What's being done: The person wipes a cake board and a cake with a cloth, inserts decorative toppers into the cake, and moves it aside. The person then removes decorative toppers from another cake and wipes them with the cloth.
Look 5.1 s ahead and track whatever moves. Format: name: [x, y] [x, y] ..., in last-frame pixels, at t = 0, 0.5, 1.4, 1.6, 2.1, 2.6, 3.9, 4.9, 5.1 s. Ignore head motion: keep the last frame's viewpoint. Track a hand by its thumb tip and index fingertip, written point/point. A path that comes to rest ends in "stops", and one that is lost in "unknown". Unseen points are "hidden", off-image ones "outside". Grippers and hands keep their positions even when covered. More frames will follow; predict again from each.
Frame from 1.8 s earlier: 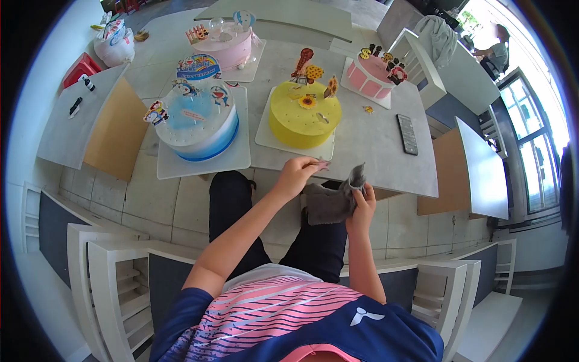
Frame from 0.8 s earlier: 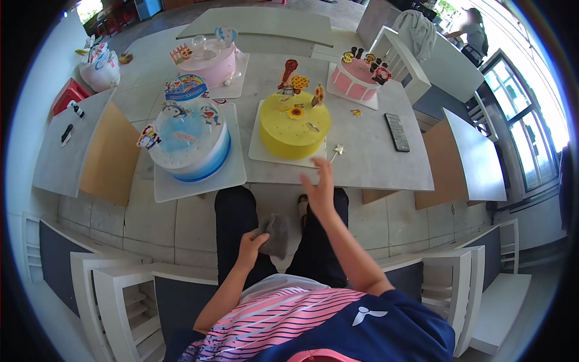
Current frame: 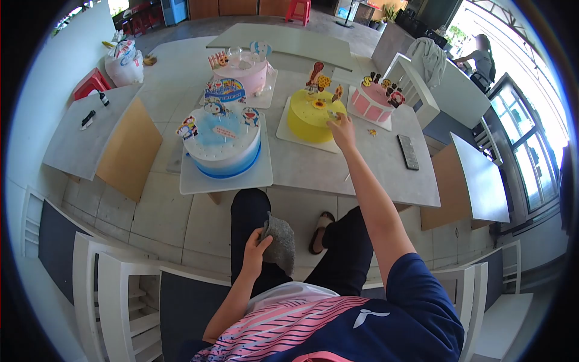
grey cloth: [280, 243] [291, 227] [321, 129] [323, 132] [310, 134] [313, 135] [316, 145] [314, 140] [315, 151]
diamond-shaped topper on a stick: [333, 115] [341, 103] [337, 113] [337, 114] [331, 118] [325, 120] [327, 120] [340, 128] [327, 124]
left hand: [270, 236]/[271, 231] [288, 223]/[285, 216] [314, 128]/[313, 130] [317, 137]/[316, 139] [297, 122]/[300, 123] [311, 131]/[310, 120] [313, 121]/[321, 126] [307, 116]/[315, 121] [325, 137]/[325, 137]
right hand: [328, 121]/[338, 112] [341, 102]/[339, 104] [337, 124]/[333, 118] [337, 123]/[333, 120] [328, 125]/[325, 129] [319, 129]/[318, 132] [322, 131]/[323, 126] [328, 127]/[333, 127] [328, 128]/[332, 130]

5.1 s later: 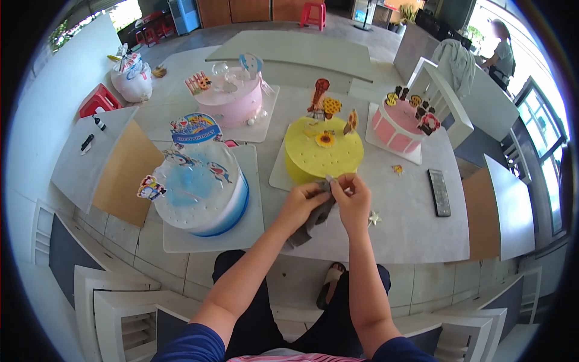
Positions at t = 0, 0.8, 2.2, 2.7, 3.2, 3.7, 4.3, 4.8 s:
grey cloth: [314, 215] [313, 211] [354, 193] [330, 212] [332, 199] [348, 200] [345, 207] [332, 211]
diamond-shaped topper on a stick: [330, 181] hidden hidden [378, 184] stops
gold heart topper on a stick: hidden [351, 188] [333, 154] [281, 150] [306, 164] [329, 178] [339, 191] [335, 183]
left hand: [328, 195]/[330, 193] [317, 190]/[319, 189] [337, 161]/[332, 155] [287, 156]/[286, 151] [331, 193]/[340, 183] [329, 188]/[331, 184] [336, 197]/[343, 194] [326, 183]/[329, 166]
right hand: [333, 183]/[338, 185] [369, 182]/[374, 173] [369, 177]/[368, 166] [332, 193]/[330, 184] [336, 191]/[334, 169] [353, 188]/[360, 159] [357, 177]/[354, 161] [356, 178]/[342, 163]

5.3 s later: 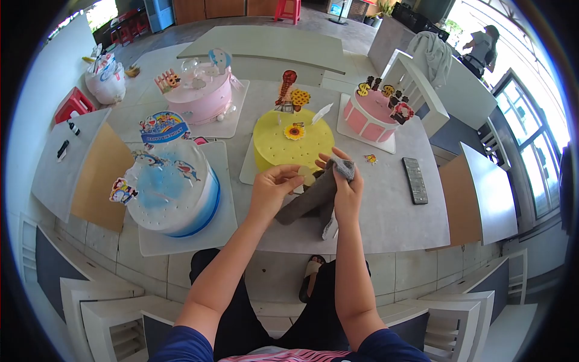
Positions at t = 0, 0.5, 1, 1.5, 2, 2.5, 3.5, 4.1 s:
grey cloth: [317, 195] [313, 198] [300, 193] [302, 207] [299, 218] [338, 195] [310, 323] [310, 323]
gold heart topper on a stick: [306, 175] [303, 174] [291, 167] [297, 168] [260, 150] [299, 185] [300, 194] [300, 194]
left hand: [300, 180]/[298, 167] [303, 179]/[300, 167] [290, 171]/[285, 162] [298, 176]/[297, 164] [261, 154]/[260, 147] [302, 186]/[301, 180] unknown
right hand: [330, 173]/[332, 151] [325, 172]/[322, 155] [289, 184]/[291, 172] [297, 189]/[296, 190] [286, 191]/[288, 203] [368, 159]/[366, 156] unknown

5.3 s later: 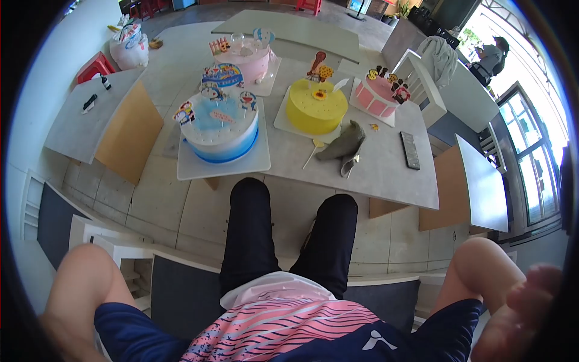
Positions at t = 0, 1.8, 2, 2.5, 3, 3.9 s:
grey cloth: [345, 145] [352, 125] [363, 101] [286, 203] [308, 196] [248, 236]

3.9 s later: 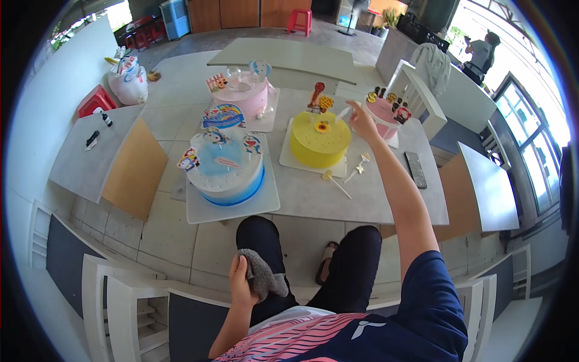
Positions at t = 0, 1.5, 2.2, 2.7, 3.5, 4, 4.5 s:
grey cloth: [263, 276] [320, 177] [318, 177] [317, 173] [316, 180] [311, 180] [309, 179]
sunflower bouquet topper: [343, 113] [345, 145] [397, 145] [332, 139] [321, 143] [323, 154] [322, 154]
left hand: [239, 256]/[249, 256] [334, 164]/[335, 166] [335, 165]/[332, 167] [327, 157]/[327, 147] [319, 157]/[321, 149] [312, 152]/[312, 144] [310, 148]/[311, 138]
right hand: [352, 120]/[348, 107] [344, 147]/[351, 137] [395, 147]/[392, 146] [335, 154]/[331, 147] [327, 166]/[322, 154] [329, 170]/[323, 155] [330, 171]/[323, 156]

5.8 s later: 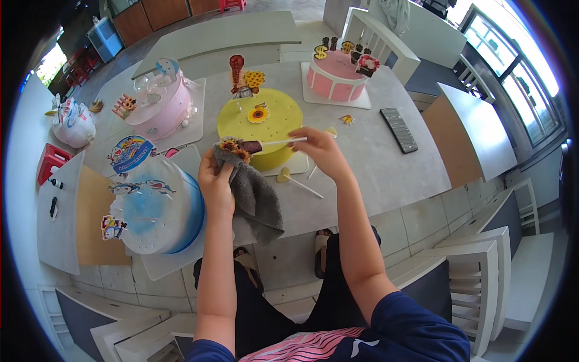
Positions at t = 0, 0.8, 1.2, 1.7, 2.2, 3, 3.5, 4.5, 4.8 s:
sunflower bouquet topper: [238, 148] [260, 159] [278, 142] [247, 165] [247, 148] [251, 169] [246, 145] [249, 144] [275, 129]
left hand: [231, 155]/[225, 147] [244, 152]/[252, 152] [220, 155]/[233, 155] [225, 152]/[222, 144] [260, 164]/[256, 146] [227, 157]/[225, 153] [259, 166]/[258, 162] [246, 164]/[243, 161] [226, 156]/[221, 154]
right hand: [299, 136]/[294, 128] [260, 164]/[262, 162] [294, 136]/[290, 138] [269, 154]/[258, 151] [272, 156]/[262, 149] [273, 171]/[261, 159] [271, 152]/[257, 145] [281, 148]/[264, 141] [304, 133]/[288, 124]

